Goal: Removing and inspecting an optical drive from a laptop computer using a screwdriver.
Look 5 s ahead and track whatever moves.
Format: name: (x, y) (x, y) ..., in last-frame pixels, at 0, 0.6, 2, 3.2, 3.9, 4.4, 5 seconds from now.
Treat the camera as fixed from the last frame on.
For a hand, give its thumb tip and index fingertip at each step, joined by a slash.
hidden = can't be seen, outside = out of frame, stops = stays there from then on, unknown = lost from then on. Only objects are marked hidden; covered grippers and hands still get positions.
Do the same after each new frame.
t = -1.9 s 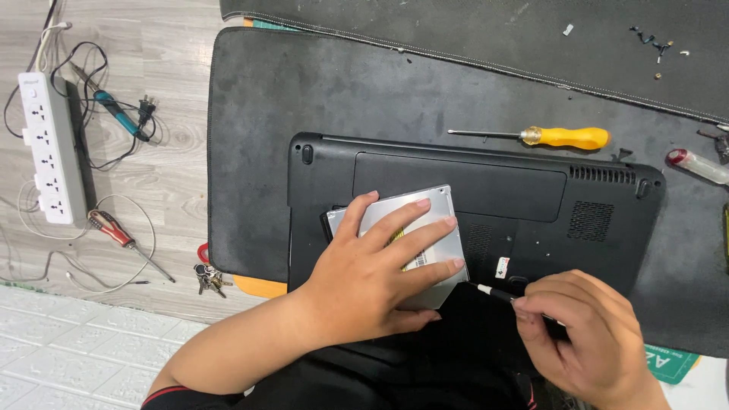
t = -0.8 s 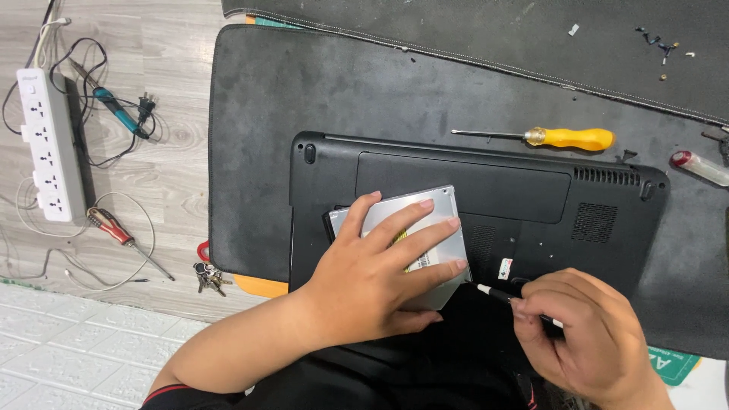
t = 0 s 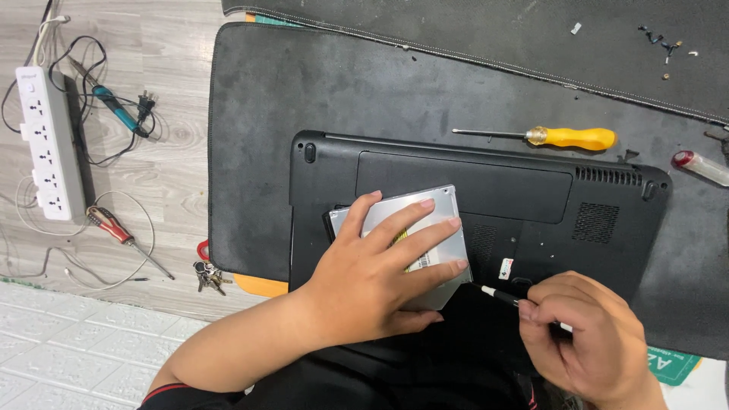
silver optical drive: (404, 245) (405, 248) (399, 246) (405, 270) (430, 373) (451, 376) (413, 353)
black precision screwdriver with blue cap: (522, 304) (507, 304) (602, 288) (686, 249) (681, 244) stops
left hand: (429, 319)/(458, 264) (430, 324)/(458, 267) (426, 321)/(460, 254) (424, 338)/(452, 278) outside outside outside
right hand: (519, 303)/(537, 309) (534, 341)/(507, 302) (596, 295)/(621, 287) (684, 274)/(694, 266) (486, 361)/(510, 333) (485, 408)/(487, 394) (482, 402)/(481, 386)

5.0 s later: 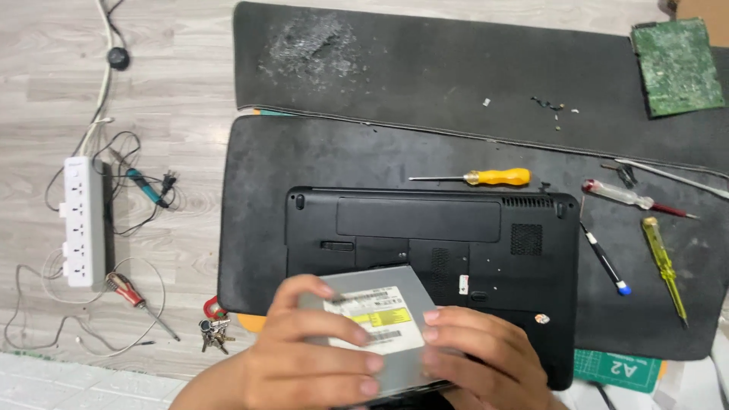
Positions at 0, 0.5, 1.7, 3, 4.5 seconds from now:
silver optical drive: (374, 330) (353, 301) (355, 289) stops
small metal bracket: (486, 102) (486, 102) (486, 102) (476, 99) (344, 325)
left hand: (361, 380)/(372, 385) (305, 337)/(310, 326) (324, 318)/(327, 299) (331, 325)/(329, 306) (334, 328)/(323, 316)
right hand: (436, 377)/(430, 359) (656, 262)/(669, 249) (492, 117)/(492, 103) (486, 103)/(484, 90) (364, 345)/(369, 328)

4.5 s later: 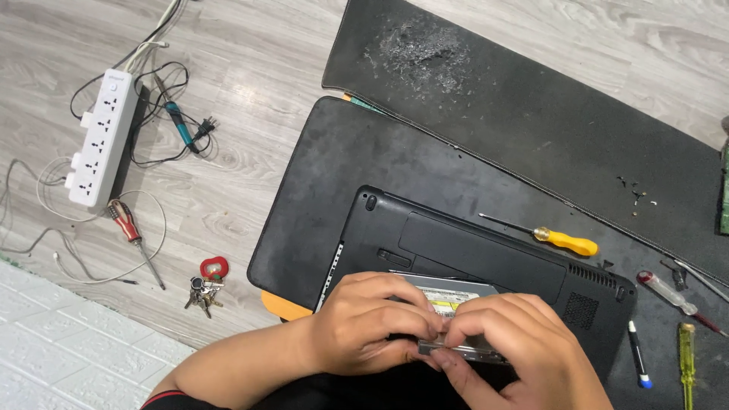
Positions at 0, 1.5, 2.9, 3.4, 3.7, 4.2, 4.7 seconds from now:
left hand: (434, 348)/(430, 333) (424, 354)/(418, 353) (417, 352)/(412, 355) (417, 349)/(410, 347) (412, 347)/(406, 351) (417, 347)/(412, 352) (419, 347)/(412, 349)
right hand: (439, 368)/(454, 354) (441, 361)/(461, 337) (440, 372)/(433, 362) (435, 365)/(435, 355) stops

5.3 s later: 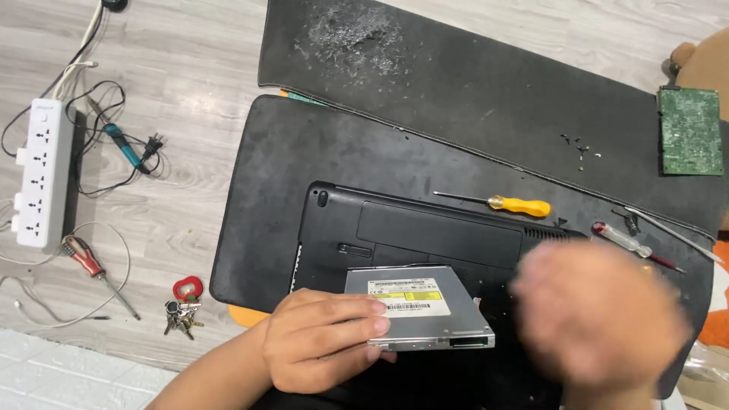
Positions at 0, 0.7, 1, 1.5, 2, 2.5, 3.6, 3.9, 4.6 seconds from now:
right hand: (526, 304)/(528, 295) (578, 151)/(584, 142) (578, 146)/(581, 146) (562, 283)/(560, 258) (470, 376)/(459, 337) (390, 356)/(404, 355) (410, 367)/(425, 366) (409, 370)/(426, 367) (430, 380)/(430, 367)

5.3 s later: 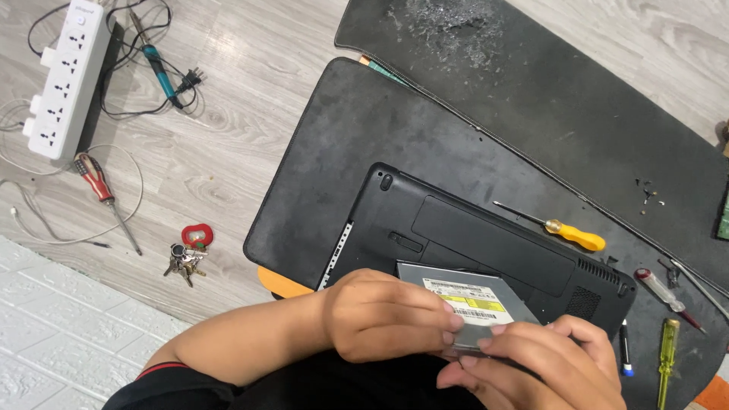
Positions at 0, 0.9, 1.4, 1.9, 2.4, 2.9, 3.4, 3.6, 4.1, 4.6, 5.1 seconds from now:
silver optical drive: (467, 307) (467, 313) (472, 312) (469, 312) (470, 315) (474, 320) (469, 314) (462, 313) (460, 317) (461, 316) (468, 312)
left hand: (436, 343)/(447, 335) (442, 365)/(436, 354) (448, 370)/(440, 364) (442, 368)/(433, 355) (449, 370)/(432, 362) (446, 374)/(450, 373) (446, 373)/(437, 366) (432, 356)/(424, 351) (432, 368)/(424, 365) (437, 379)/(436, 373) (438, 356)/(418, 335)
right hand: (462, 381)/(468, 365) (511, 392)/(491, 354) (509, 388)/(509, 371) (513, 397)/(497, 355) outside/(489, 383) (516, 404)/(507, 363) (495, 399)/(495, 357) outside/(518, 393) outside/(522, 397) (498, 401)/(528, 398) (689, 272)/(703, 266)

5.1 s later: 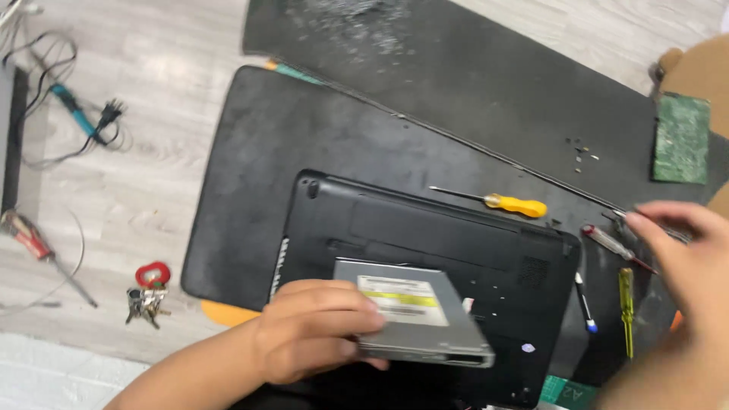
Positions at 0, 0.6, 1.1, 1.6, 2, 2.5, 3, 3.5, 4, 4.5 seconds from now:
silver optical drive: (404, 312) (410, 300) (411, 299) (411, 298) (402, 299) (398, 303) (372, 302) (374, 306) (383, 306) (380, 309)
left hand: (380, 363)/(353, 347) (374, 343)/(355, 311) (378, 340)/(355, 307) (375, 341)/(354, 308) (366, 344)/(353, 300) (367, 340)/(360, 297) (349, 291)/(339, 256) (362, 285)/(355, 257) (357, 312)/(347, 269) (354, 325)/(347, 271)
right hand: (636, 223)/(648, 214) (625, 162)/(627, 151) (598, 166)/(596, 153) (607, 171)/(603, 161) (658, 173)/(664, 161) (665, 226)/(669, 214) (657, 257)/(657, 239) (605, 246)/(608, 231) (585, 235)/(594, 226) (421, 144)/(402, 118)

